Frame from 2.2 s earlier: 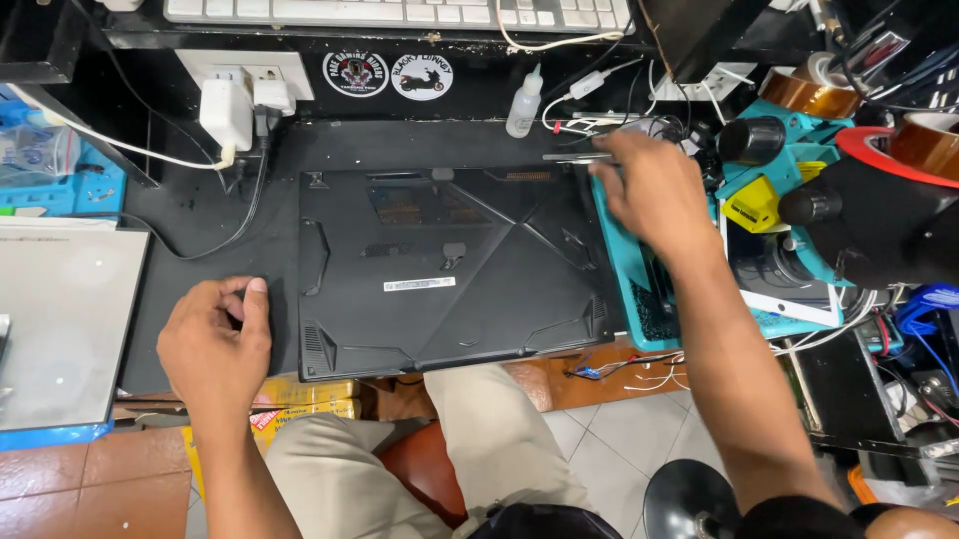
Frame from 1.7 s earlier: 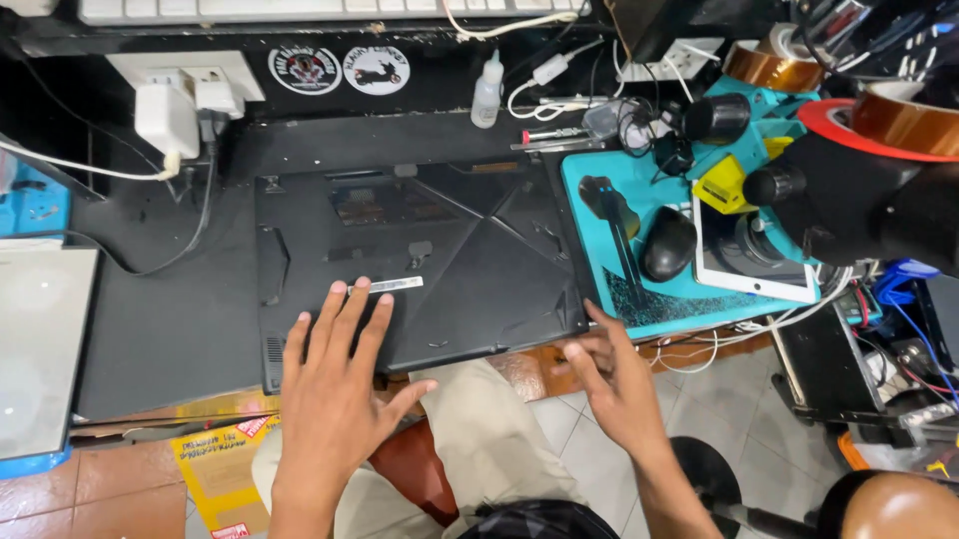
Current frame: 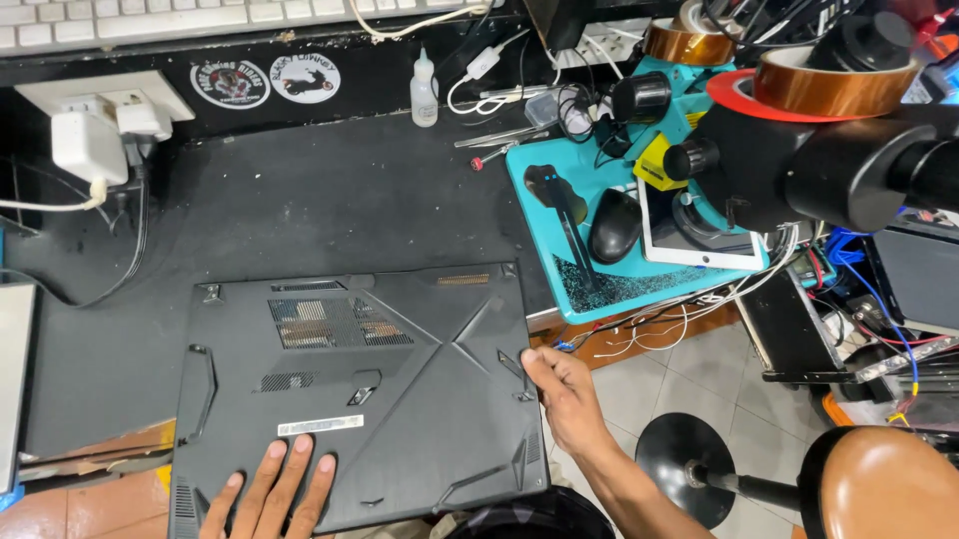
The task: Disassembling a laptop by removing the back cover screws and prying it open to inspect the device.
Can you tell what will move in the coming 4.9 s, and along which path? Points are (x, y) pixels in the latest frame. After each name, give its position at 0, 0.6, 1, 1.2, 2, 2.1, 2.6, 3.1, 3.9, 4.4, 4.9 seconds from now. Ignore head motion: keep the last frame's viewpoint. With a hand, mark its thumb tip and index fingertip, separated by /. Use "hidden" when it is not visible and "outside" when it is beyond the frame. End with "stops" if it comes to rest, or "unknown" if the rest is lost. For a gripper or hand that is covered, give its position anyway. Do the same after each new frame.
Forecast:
black MSI laptop: (360, 401) (366, 425) (74, 498) (235, 437) (372, 351) (370, 349) (373, 351) (373, 350) (376, 340) (371, 342) (372, 350)
left hand: (337, 527)/(328, 453) outside/(338, 472) unknown
right hand: (527, 351)/(554, 384) (521, 426)/(502, 354) outside (432, 523)/(385, 508) (494, 392)/(439, 387) (467, 430)/(430, 384) (426, 461)/(399, 395) (428, 458)/(405, 393) (352, 272)/(356, 241) (247, 305)/(232, 265) (320, 338)/(296, 263)

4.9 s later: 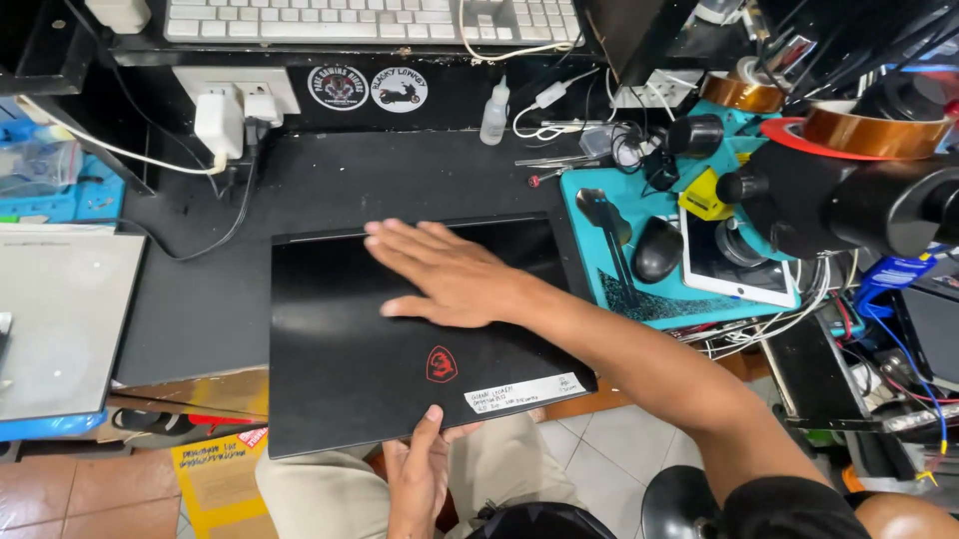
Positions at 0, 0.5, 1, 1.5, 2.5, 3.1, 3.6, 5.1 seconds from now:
black MSI laptop: (427, 329) (425, 331) (422, 325) (412, 282) (408, 260) (419, 244) stops
left hand: (434, 408)/(422, 371) (438, 413)/(411, 367) (429, 433)/(425, 386) (441, 411)/(420, 440) (432, 415)/(410, 373) (448, 389)/(447, 376) (428, 458)/(425, 467) (286, 442)/(322, 456)
right hand: (388, 308)/(373, 241) (488, 425)/(464, 363) (472, 421)/(457, 382) (470, 93)/(477, 91) (517, 100)/(507, 62) (580, 274)/(573, 257) (511, 336)/(509, 282) (580, 349)/(599, 359)

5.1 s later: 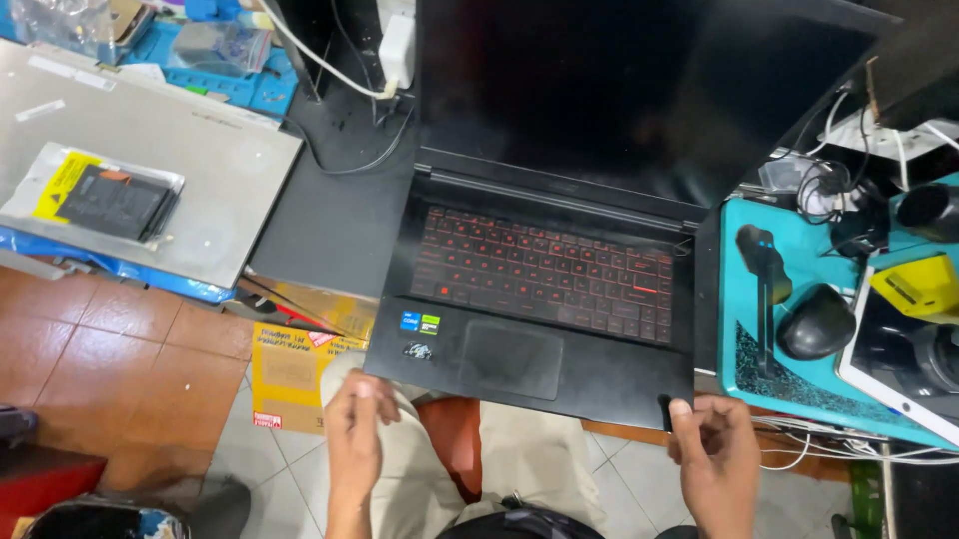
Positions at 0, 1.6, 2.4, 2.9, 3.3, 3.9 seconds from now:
black MSI laptop: (551, 232) (548, 238) (519, 245) (535, 222) (534, 213) (549, 209)
left hand: (364, 380)/(390, 404) (400, 355)/(369, 333) (372, 373)/(359, 343) (411, 349)/(400, 319) (392, 342)/(404, 322) (367, 395)/(380, 380)
right hand: (679, 400)/(695, 418) (685, 400)/(661, 418) (714, 190)/(724, 180) (787, 223)/(773, 193) (753, 280)/(783, 258) (712, 261)/(733, 254)

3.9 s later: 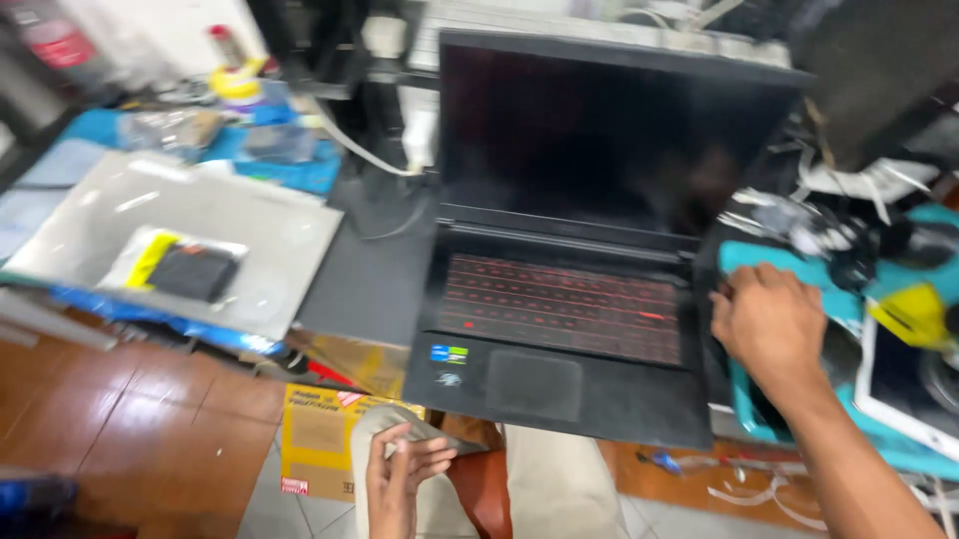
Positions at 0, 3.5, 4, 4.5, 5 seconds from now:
right hand: (719, 301)/(737, 293) outside outside (706, 441)/(723, 412) (596, 438)/(604, 434)

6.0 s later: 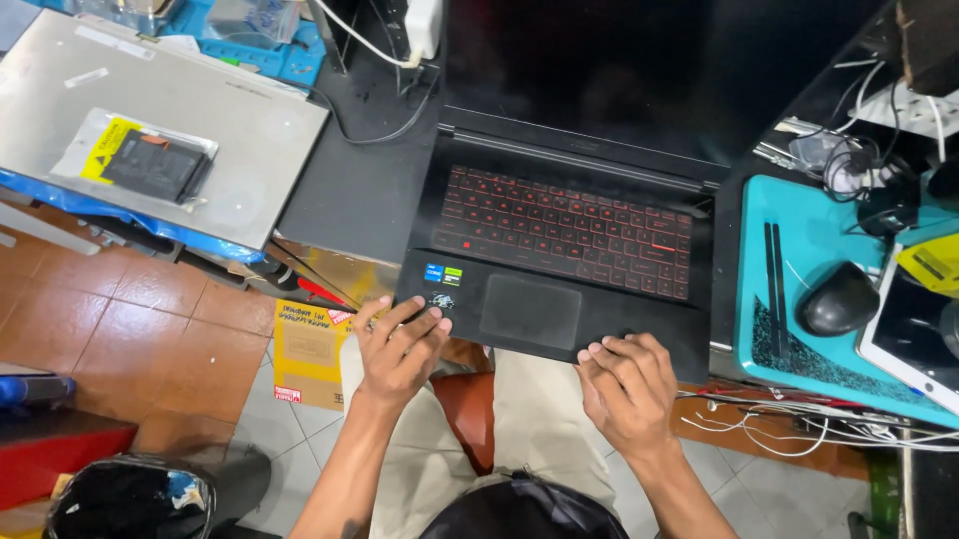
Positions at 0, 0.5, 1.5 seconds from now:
left hand: (446, 318)/(441, 337) (358, 338)/(382, 340) (389, 331)/(412, 359)
right hand: (580, 352)/(590, 366) (733, 374)/(735, 418) (608, 404)/(606, 400)

